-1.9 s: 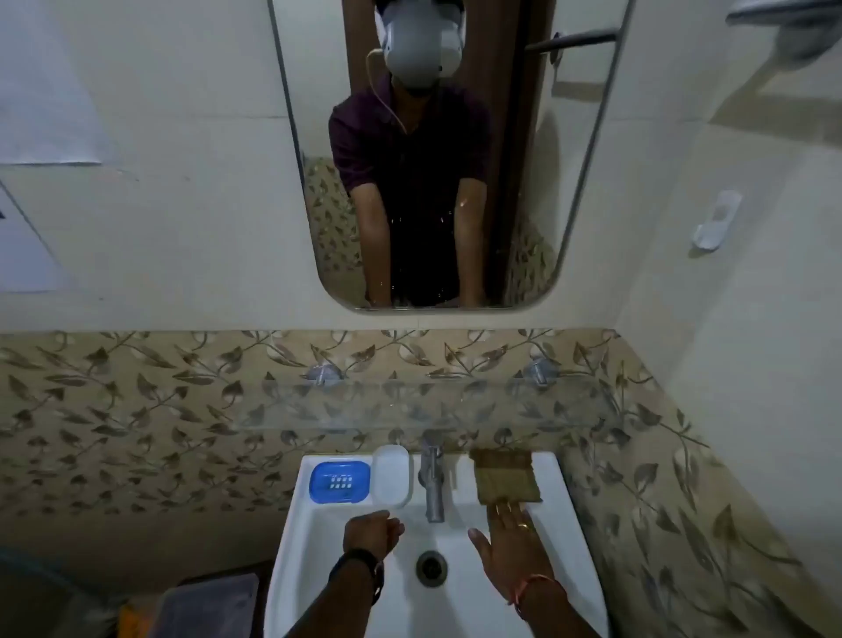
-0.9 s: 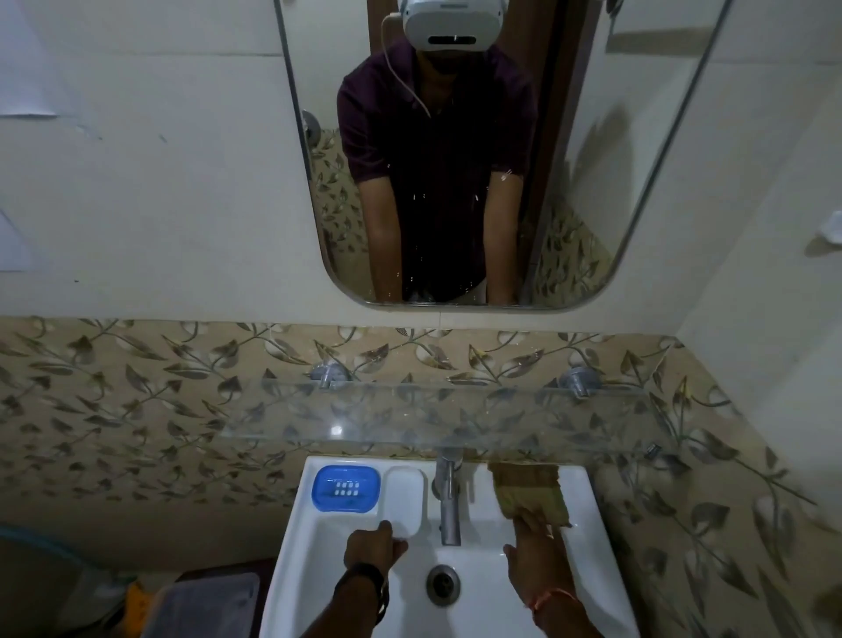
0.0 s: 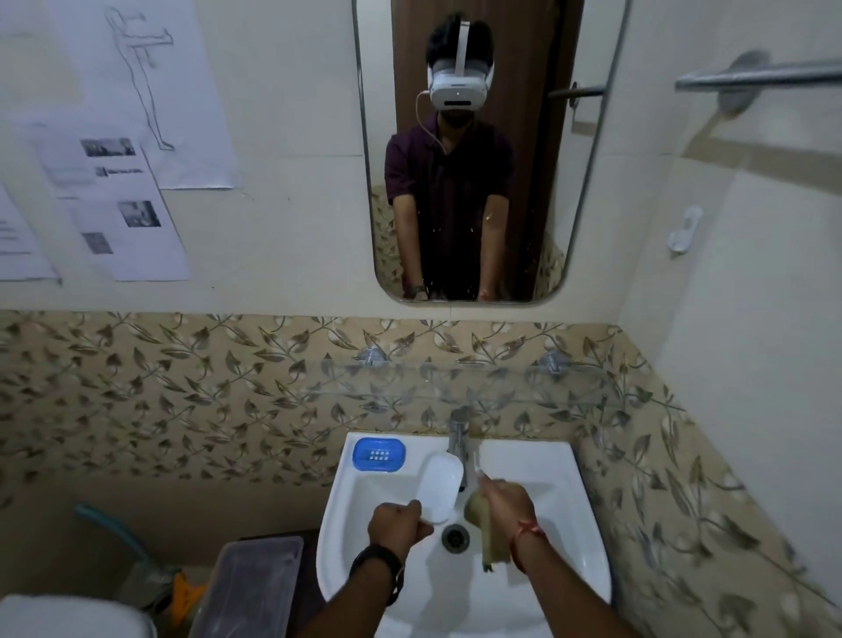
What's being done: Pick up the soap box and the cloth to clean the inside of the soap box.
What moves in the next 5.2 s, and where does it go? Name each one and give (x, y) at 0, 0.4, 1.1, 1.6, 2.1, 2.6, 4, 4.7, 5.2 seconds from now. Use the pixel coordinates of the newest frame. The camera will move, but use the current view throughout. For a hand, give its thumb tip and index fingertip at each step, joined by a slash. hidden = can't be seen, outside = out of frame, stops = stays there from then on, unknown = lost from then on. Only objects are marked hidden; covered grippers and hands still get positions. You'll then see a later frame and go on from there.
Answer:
white soap box: (438, 487) (454, 480) (438, 448) (439, 416) (438, 432) (460, 415) (463, 419) (436, 421) (462, 423)
olive-brown cloth: (485, 524) (497, 516) (520, 542) (510, 518) (461, 410) hidden (472, 414) (538, 458) (489, 446)
left hand: (417, 509)/(429, 521) (428, 499)/(437, 510) (429, 451)/(419, 450) (428, 426)/(420, 420) (418, 429)/(432, 426) (430, 419)/(446, 429) (444, 409)/(454, 411) (399, 409)/(410, 420) (439, 420)/(436, 420)
right hand: (476, 476)/(476, 500) (485, 471)/(488, 487) (524, 502)/(523, 511) (521, 487)/(510, 481) (447, 424)/(458, 413) (442, 437)/(427, 437) (483, 414)/(479, 408) (541, 423)/(528, 409) (501, 415)/(504, 402)

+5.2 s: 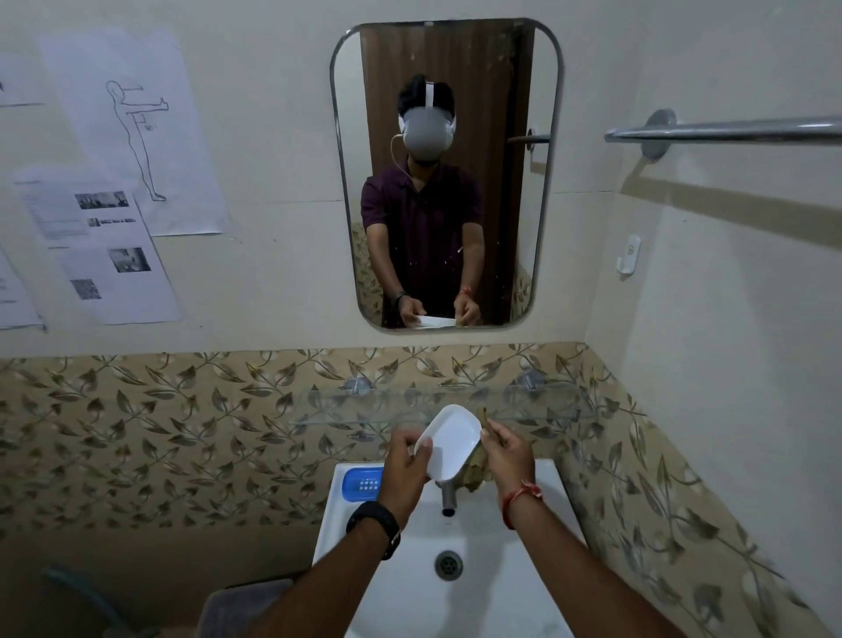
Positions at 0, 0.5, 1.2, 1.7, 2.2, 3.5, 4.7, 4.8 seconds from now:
white soap box: (447, 442) (424, 426) (436, 423) (427, 437) (419, 436) (420, 427) (417, 448) (425, 453)
olive-brown cloth: (474, 463) (433, 494) (442, 486) (452, 476) (437, 502) (444, 498) stops
left hand: (425, 440)/(423, 441) (401, 429)/(400, 415) (414, 425)/(416, 398) (402, 417)/(414, 417) (405, 401)/(410, 389) (427, 396)/(416, 384) (393, 406)/(411, 413) (402, 411)/(419, 422)
right hand: (483, 432)/(486, 420) (446, 464)/(449, 448) (457, 445)/(460, 432) (448, 443)/(447, 436) (436, 465)/(429, 464) (449, 464)/(443, 461) (442, 470)/(429, 445) (449, 456)/(439, 434)

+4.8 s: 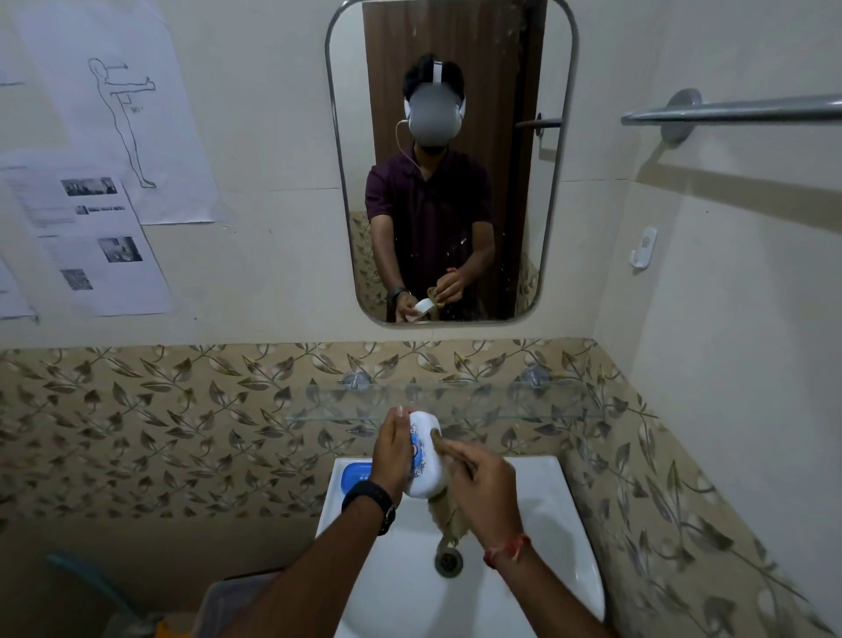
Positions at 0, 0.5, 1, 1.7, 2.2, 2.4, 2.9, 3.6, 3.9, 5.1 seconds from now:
white soap box: (424, 454) (427, 464) (432, 466) (454, 449) (456, 445) (446, 447) (446, 422) (439, 428) stops
olive-brown cloth: (447, 506) (447, 513) (449, 510) (466, 414) (488, 484) (472, 499) (454, 489) (451, 409) (427, 451) (479, 512)
left hand: (400, 410)/(418, 420) (413, 418)/(429, 433) (421, 419)/(432, 435) (437, 421)/(453, 406) (433, 413)/(450, 405) (446, 398)/(443, 403) (442, 391)/(461, 398) (429, 396)/(459, 406) (428, 391)/(451, 403) (434, 395)/(454, 403)
right hand: (449, 459)/(438, 435) (449, 474)/(435, 451) (456, 473)/(441, 452) (474, 429)/(465, 410) (485, 435)/(476, 426) (459, 438)/(453, 431) (443, 447)/(430, 433) (456, 420)/(441, 403) (442, 464)/(415, 456) (456, 434)/(445, 429)

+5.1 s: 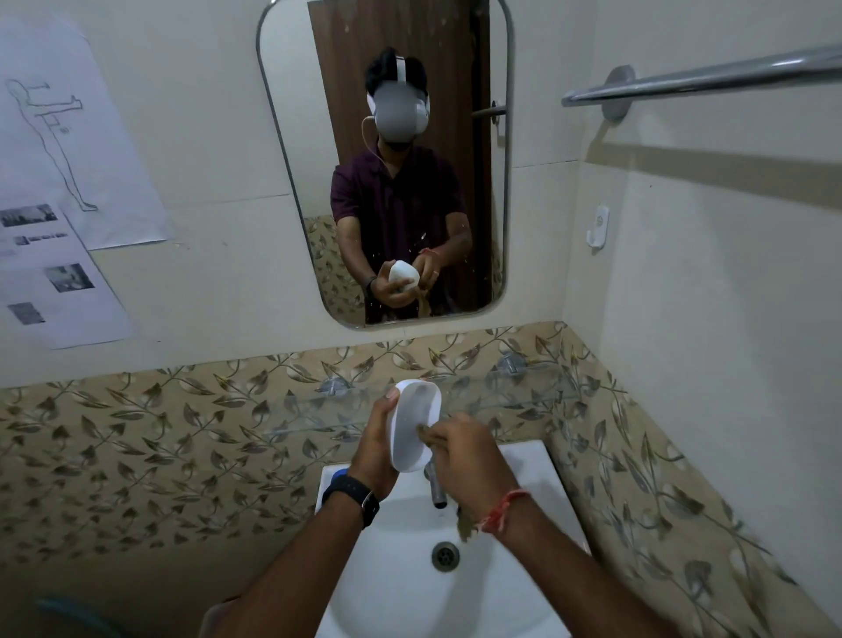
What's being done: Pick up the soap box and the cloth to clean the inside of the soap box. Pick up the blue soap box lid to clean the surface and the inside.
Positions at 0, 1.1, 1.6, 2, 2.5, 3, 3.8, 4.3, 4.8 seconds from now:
white soap box: (414, 425) (401, 418) (407, 423) (408, 429) (408, 435) (384, 442) (369, 495) (372, 499) (412, 488)
olive-brown cloth: (458, 506) hidden hidden hidden hidden (425, 522) (504, 477) (495, 462) (508, 473)
left hand: (404, 394)/(428, 400) (382, 394)/(424, 405) (392, 400)/(432, 409) unknown
right hand: (429, 431)/(419, 427) (411, 460)/(403, 457) (405, 422)/(395, 420) unknown

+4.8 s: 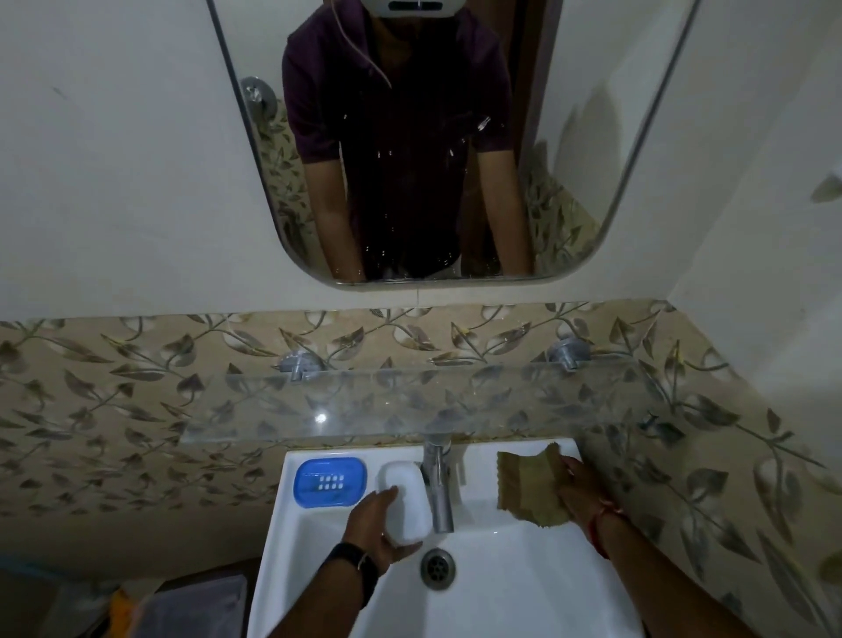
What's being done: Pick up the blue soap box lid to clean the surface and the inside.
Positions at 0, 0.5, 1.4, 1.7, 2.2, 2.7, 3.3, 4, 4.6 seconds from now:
white soap box: (405, 500) (400, 473) (394, 492) stops
olive-brown cloth: (533, 485) (534, 491) (541, 549) (507, 548) (418, 544) (384, 562) (400, 569) (408, 535) (405, 539)
blue slotted soap box lid: (330, 481) (330, 481) (325, 481) (323, 499) (362, 561) (374, 546) (381, 521) (393, 524) (405, 518)
left hand: (402, 492)/(397, 494) (400, 475)/(375, 476) (336, 490)/(334, 499) (327, 519)/(331, 523) (350, 545)/(344, 567) (343, 516)/(396, 497) (343, 494)/(385, 472) (367, 505)/(400, 486) (382, 503)/(426, 488)
right hand: (554, 456)/(548, 459) (560, 466)/(546, 470) (563, 560)/(556, 532) unknown

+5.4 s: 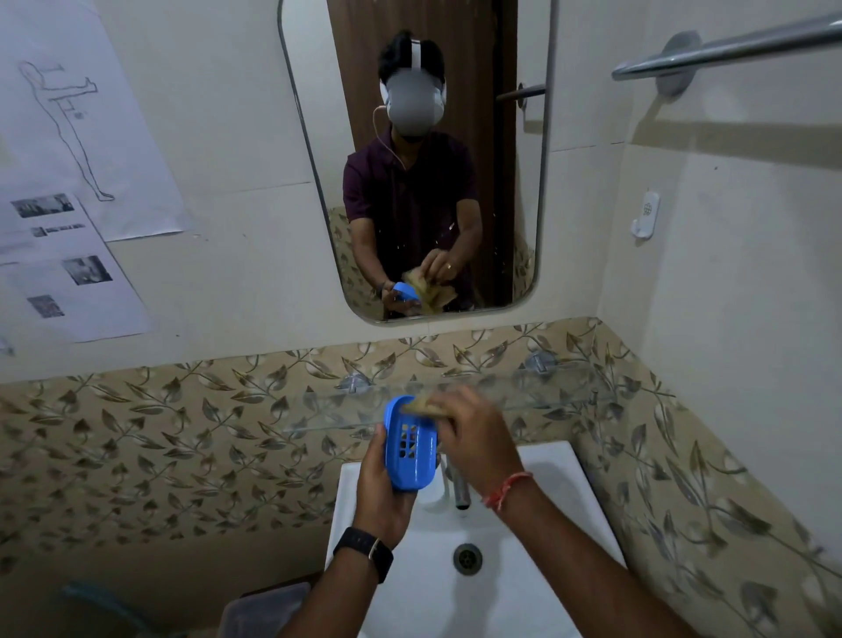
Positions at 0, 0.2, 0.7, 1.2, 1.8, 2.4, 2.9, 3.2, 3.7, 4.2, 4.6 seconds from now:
olive-brown cloth: (425, 410) (419, 441) (462, 439) (399, 455) (424, 413) (500, 542) (430, 451) (435, 535) (487, 526) (463, 473) (424, 515)
blue slotted soap box lid: (410, 442) (407, 436) (392, 430) (399, 425) (412, 438) (397, 428) (424, 426) (416, 429) (395, 405) (408, 414) (428, 407)
left hand: (388, 427)/(416, 422) (386, 419)/(412, 418) (364, 415)/(400, 411) (373, 416)/(414, 421) (392, 419)/(422, 417) (379, 410)/(400, 407) (420, 411)/(435, 422) (407, 407)/(427, 412) (379, 379)/(410, 382) (398, 388)/(417, 403) (415, 390)/(421, 424)
right hand: (436, 407)/(425, 398) (425, 464)/(403, 443) (460, 401)/(453, 405) (406, 470)/(380, 472) (430, 419)/(417, 413) (476, 493)/(493, 515) (429, 450)/(413, 438) (427, 495)/(403, 494) (490, 490)/(477, 503) (469, 454)/(460, 442) (419, 460)/(401, 454)

